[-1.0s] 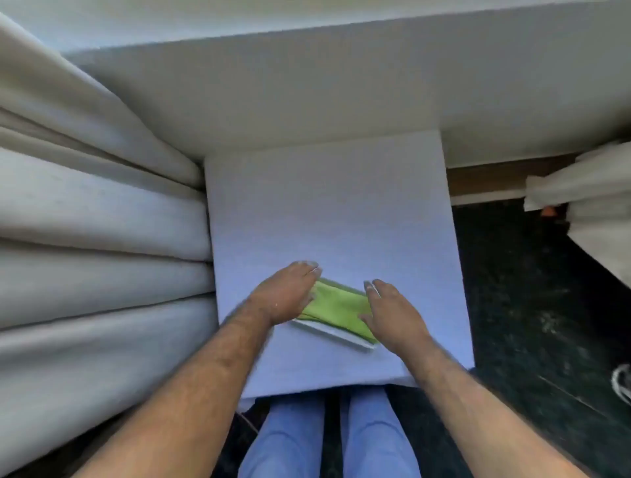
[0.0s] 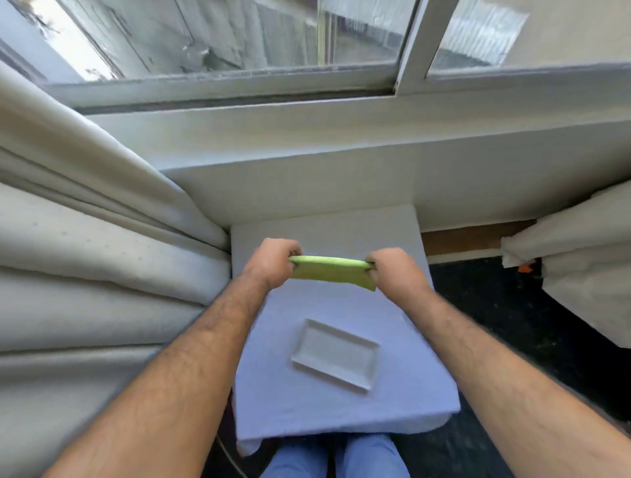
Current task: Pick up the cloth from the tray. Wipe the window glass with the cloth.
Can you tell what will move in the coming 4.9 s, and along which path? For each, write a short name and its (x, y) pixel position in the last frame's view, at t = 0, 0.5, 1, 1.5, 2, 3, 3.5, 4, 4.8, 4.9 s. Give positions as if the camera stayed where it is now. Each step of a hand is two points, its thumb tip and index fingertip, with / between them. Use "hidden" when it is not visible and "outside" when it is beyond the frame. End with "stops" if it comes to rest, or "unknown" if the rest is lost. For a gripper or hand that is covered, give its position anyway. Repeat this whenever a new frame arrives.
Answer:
folded green cloth: (333, 270) outside hidden hidden hidden hidden hidden hidden hidden hidden
left hand: (290, 265)/(299, 261) outside unknown
right hand: (376, 274)/(368, 273) outside unknown

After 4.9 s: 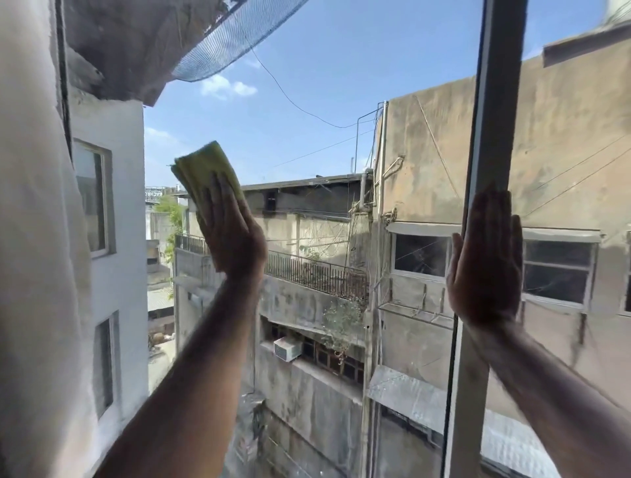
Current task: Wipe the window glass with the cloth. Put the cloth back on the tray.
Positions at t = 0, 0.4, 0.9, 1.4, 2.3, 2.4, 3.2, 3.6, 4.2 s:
folded green cloth: (211, 194) (328, 245) (351, 222) (261, 148) (327, 238) (328, 239) (357, 255) (360, 469) outside
left hand: (234, 203)/(213, 176) (316, 274)/(336, 250) (352, 257)/(366, 229) (295, 155)/(271, 132) (307, 195)/(334, 160) (313, 196)/(335, 167) (311, 227)/(291, 219) (304, 440)/(298, 441) outside
right hand: (467, 234)/(494, 192) (473, 235)/(494, 192) (476, 235)/(496, 195) (481, 239)/(496, 193) (481, 241)/(494, 195) (483, 241)/(495, 193) (392, 284)/(400, 265) outside/(405, 471) outside

